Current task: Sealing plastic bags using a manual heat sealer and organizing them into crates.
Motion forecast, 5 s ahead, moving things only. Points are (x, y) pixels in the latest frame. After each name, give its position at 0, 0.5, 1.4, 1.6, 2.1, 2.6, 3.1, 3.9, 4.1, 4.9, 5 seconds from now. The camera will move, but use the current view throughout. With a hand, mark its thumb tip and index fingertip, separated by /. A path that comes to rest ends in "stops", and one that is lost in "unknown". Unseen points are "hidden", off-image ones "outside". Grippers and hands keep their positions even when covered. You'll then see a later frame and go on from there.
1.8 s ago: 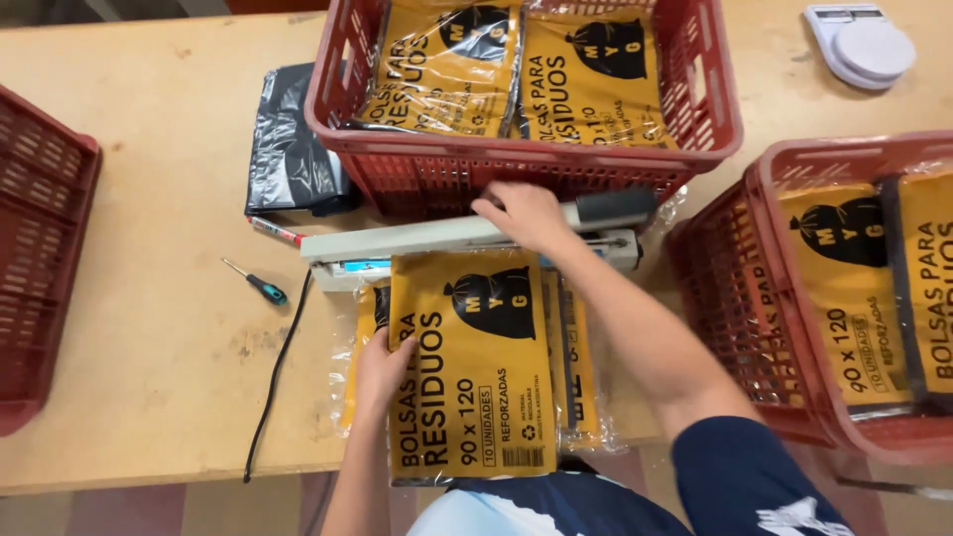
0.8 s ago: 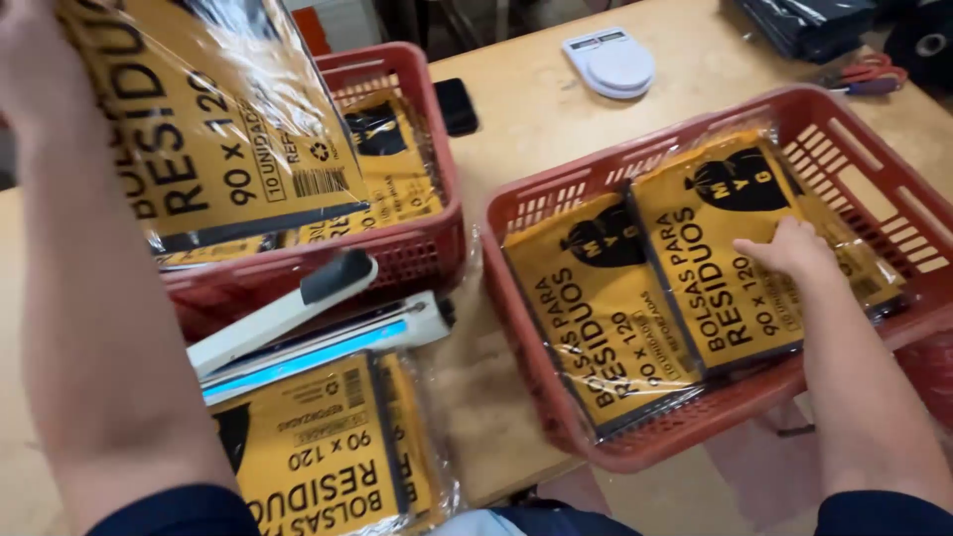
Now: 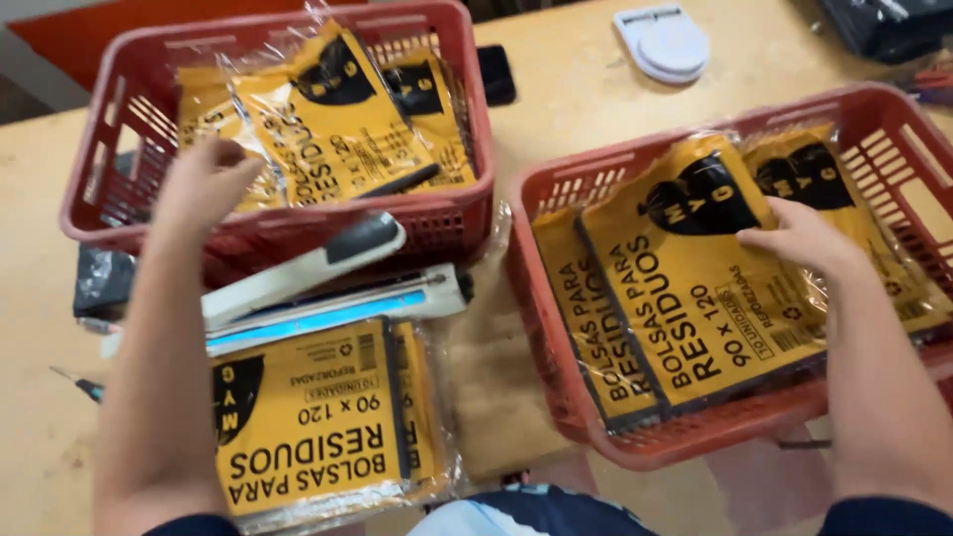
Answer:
white manual heat sealer: (283, 298) (283, 298) (283, 298) (283, 298) (283, 298) (283, 298) (283, 298) (289, 315) stops
yellow trash bag pack: (331, 127) (349, 125) (399, 131) stops
yellow trash bag pack: (700, 283) (678, 303) (486, 375) (334, 424) (347, 447) (344, 444) (353, 430) (361, 427) (361, 433) (351, 439) (349, 438)
left hand: (262, 165)/(250, 159) (300, 150)/(292, 134) (219, 474)/(215, 392) (217, 450)/(211, 428) (227, 368)/(234, 361) (212, 358)/(219, 352) (216, 354)/(218, 348) (225, 348)/(215, 355) (217, 352)/(205, 359) (231, 423)/(231, 416) (224, 427)/(222, 418)
right hand: (743, 237)/(744, 234) (705, 291)/(710, 277) (508, 403)/(575, 392) (376, 418)/(389, 378) (368, 320)/(373, 318) (379, 321)/(381, 314) (371, 306)/(367, 300) (276, 293)/(317, 289) (282, 296)/(319, 286) (272, 297)/(321, 288) (273, 297)/(321, 288)

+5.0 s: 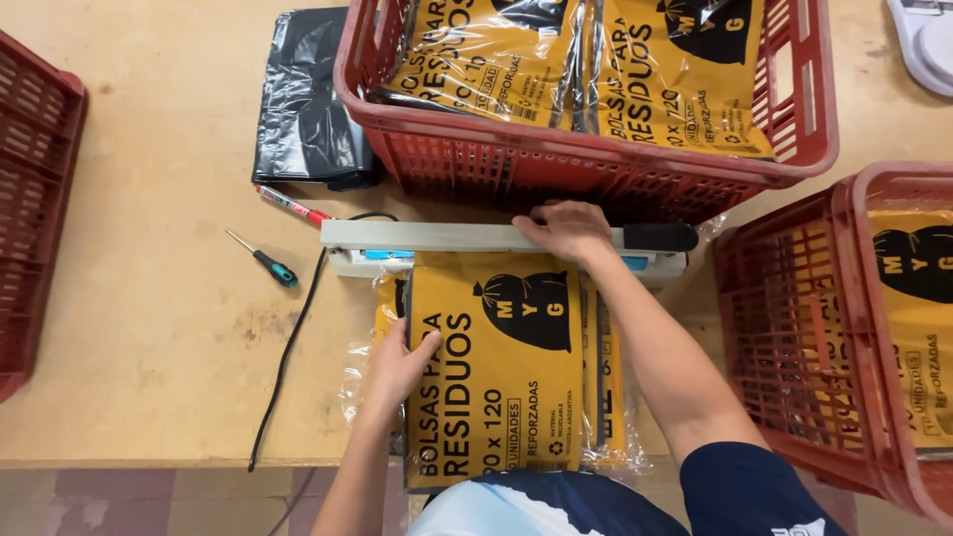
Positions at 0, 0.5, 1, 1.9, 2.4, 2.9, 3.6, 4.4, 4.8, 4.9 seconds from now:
white manual heat sealer: (503, 240) (504, 244) (514, 213) stops
yellow trash bag pack: (494, 369) (488, 364) (479, 361) outside (493, 34) stops
yellow trash bag pack: (916, 328) (916, 328) (916, 328) (866, 333) (900, 321) outside (527, 367) (494, 372) stops
left hand: (433, 335)/(414, 323) (447, 355)/(407, 330) (433, 385)/(423, 360) outside (547, 262)/(553, 255) (536, 418)/(536, 385) (477, 325)/(454, 296) (421, 249)/(417, 251) (416, 265)/(412, 259) (412, 258)/(408, 252)
right hand: (509, 215)/(531, 216) (514, 213)/(532, 215) (659, 286)/(646, 281) (910, 300)/outside (928, 294)/outside outside (581, 359)/(593, 330) (583, 246)/(580, 246) (582, 259)/(584, 253) (578, 256)/(583, 250)

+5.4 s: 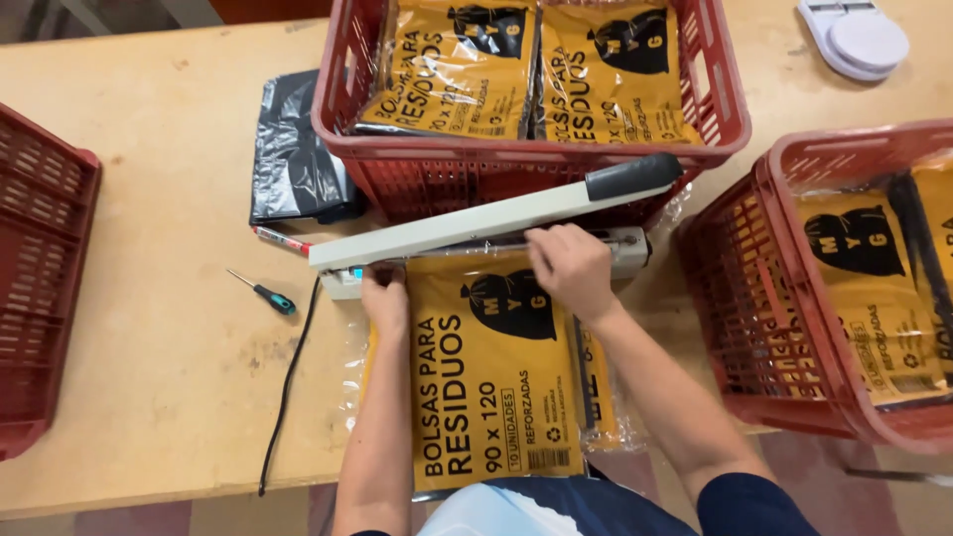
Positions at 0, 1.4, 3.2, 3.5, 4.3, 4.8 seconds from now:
white manual heat sealer: (488, 223) (478, 248) (470, 230) stops
yellow trash bag pack: (494, 369) (489, 374) (601, 69) stops
yellow trash bag pack: (867, 295) (867, 295) (809, 303) (820, 310) (839, 290) (490, 396)
left hand: (397, 268)/(391, 264) (431, 323)/(419, 318) outside (654, 202)/(650, 158) (626, 303)/(581, 219) (406, 298)/(417, 306)
right hand: (531, 236)/(528, 233) (481, 225)/(508, 217) (831, 260)/(873, 251) (838, 244)/(843, 246) (919, 297)/outside (568, 260)/(568, 266)

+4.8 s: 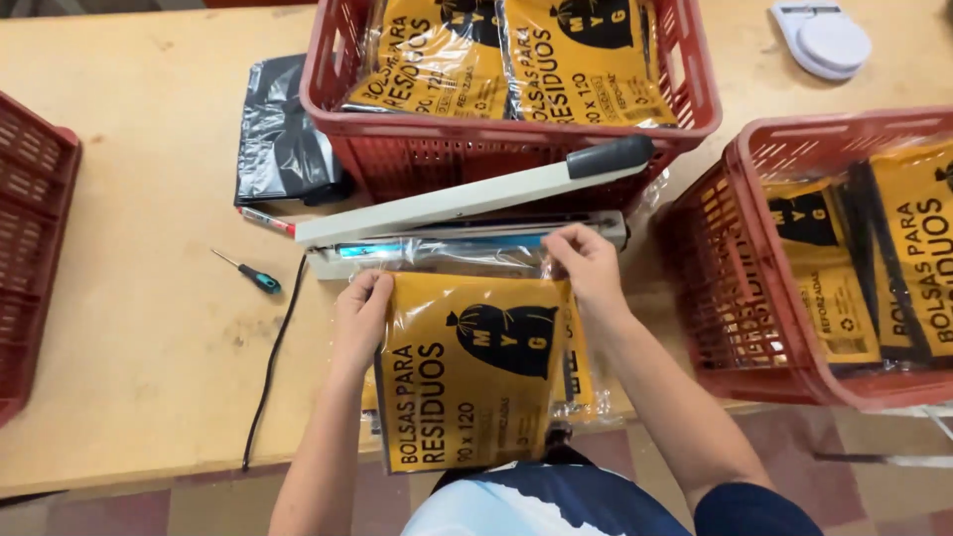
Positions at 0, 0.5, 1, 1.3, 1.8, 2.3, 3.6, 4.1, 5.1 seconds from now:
white manual heat sealer: (469, 204) (469, 204) (469, 204) (469, 204) (466, 213) (462, 227) (462, 228) (472, 205) (472, 205)
yellow trash bag pack: (469, 369) (458, 372) (472, 356) (479, 356) (474, 355) (473, 359) (472, 353) (471, 346) (458, 157)
left hand: (388, 275)/(399, 283) (375, 277)/(383, 277) (379, 259)/(373, 257) (383, 254)/(376, 251) (378, 252)/(369, 250) (387, 263)/(375, 263) (416, 312)/(391, 311) (412, 324)/(407, 325) unknown
right hand: (546, 239)/(546, 244) (536, 254)/(535, 255) (539, 240)/(542, 238) (537, 235)/(537, 226) (465, 184)/(494, 190) (470, 206)/(495, 211) (471, 206)/(494, 212) (511, 197)/(497, 188) (926, 272)/(902, 271)

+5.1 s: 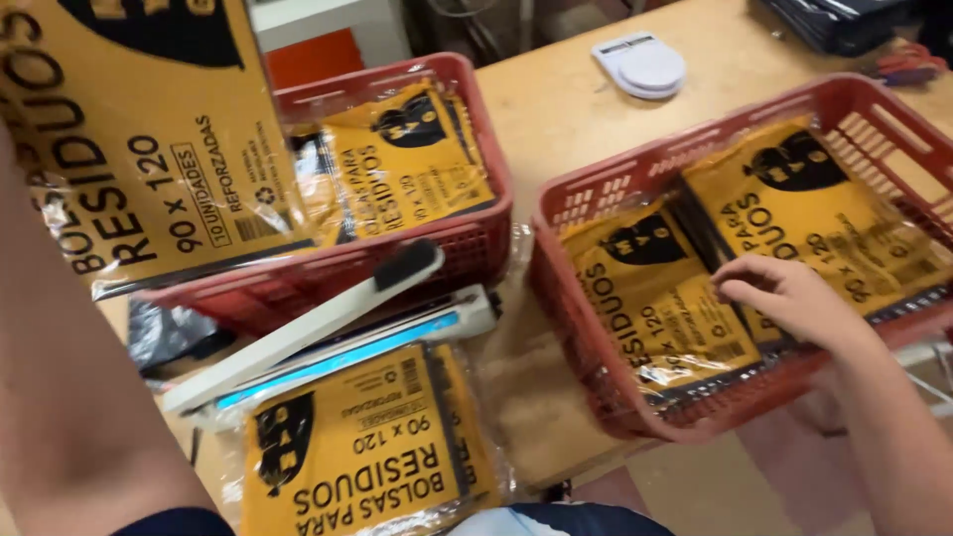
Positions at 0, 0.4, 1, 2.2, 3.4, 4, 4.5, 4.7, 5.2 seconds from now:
white manual heat sealer: (313, 339) (313, 339) (313, 339) (313, 339) (313, 339) (313, 339) (313, 339) (322, 335) (343, 345)
yellow trash bag pack: (322, 286) (275, 199) stops
yellow trash bag pack: (658, 301) (646, 306) (666, 294) (320, 413) (395, 478) (399, 464) (408, 462) stops
right hand: (722, 288)/(711, 288) (664, 277)/(690, 258) (663, 250)/(679, 231) (322, 440)/(315, 426) (419, 347)/(419, 348) (414, 334)/(414, 331) (357, 344)/(352, 341) (297, 316)/(323, 307) (336, 331)/(370, 320)

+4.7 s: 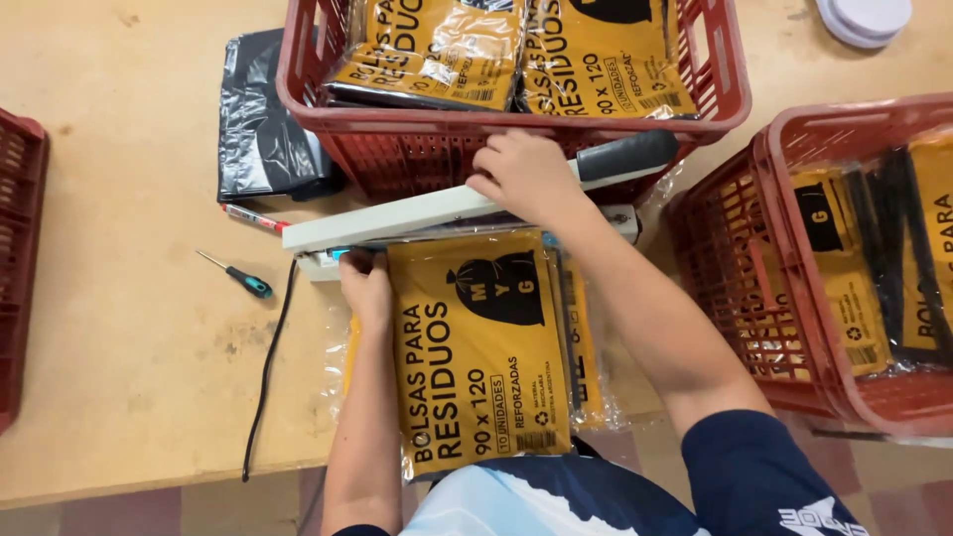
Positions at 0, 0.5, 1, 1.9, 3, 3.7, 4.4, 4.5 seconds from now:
white manual heat sealer: (474, 205) (463, 223) (464, 227) (471, 221) (468, 199) stops
yellow trash bag pack: (479, 350) (482, 353) (483, 357) (479, 343) outside (604, 33) stops
yellow trash bag pack: (831, 271) (831, 271) (831, 271) (831, 271) (831, 271) (771, 276) hidden hidden
left hand: (380, 255)/(368, 255) (388, 262)/(374, 263) (418, 307)/(396, 305) (427, 315)/(397, 307) outside (627, 214)/(616, 177) (487, 366)/(493, 350) (538, 378)/(521, 323)
right hand: (466, 177)/(485, 175) (472, 206)/(496, 205) (471, 201)/(494, 206) (476, 193)/(490, 194) (885, 253)/(888, 237) (793, 229)/(834, 226) unknown

